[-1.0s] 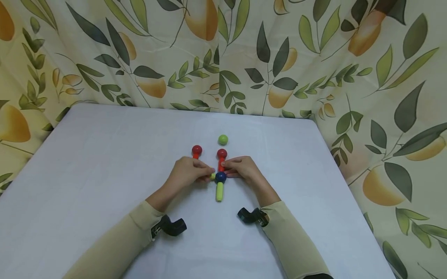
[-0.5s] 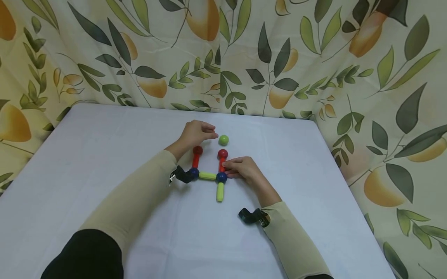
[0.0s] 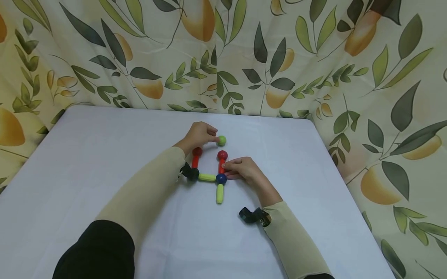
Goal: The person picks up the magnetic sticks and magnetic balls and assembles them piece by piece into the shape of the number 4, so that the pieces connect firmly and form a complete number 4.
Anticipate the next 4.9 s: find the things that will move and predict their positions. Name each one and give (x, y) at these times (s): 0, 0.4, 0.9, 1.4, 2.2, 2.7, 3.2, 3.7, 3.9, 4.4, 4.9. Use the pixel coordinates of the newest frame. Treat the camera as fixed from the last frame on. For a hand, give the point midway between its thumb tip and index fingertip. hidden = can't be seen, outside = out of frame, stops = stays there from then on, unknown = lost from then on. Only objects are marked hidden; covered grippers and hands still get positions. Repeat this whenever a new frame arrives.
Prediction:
light green magnetic ball: (221, 141) (221, 141) (222, 140) (221, 140) (214, 138) (218, 144) (218, 161) (214, 186) (215, 193) (218, 204) (219, 204)
left hand: (227, 136) (228, 138) (229, 139) (229, 139) (222, 138) (225, 144) (225, 160) (220, 184) (221, 192) (224, 203) (225, 203)

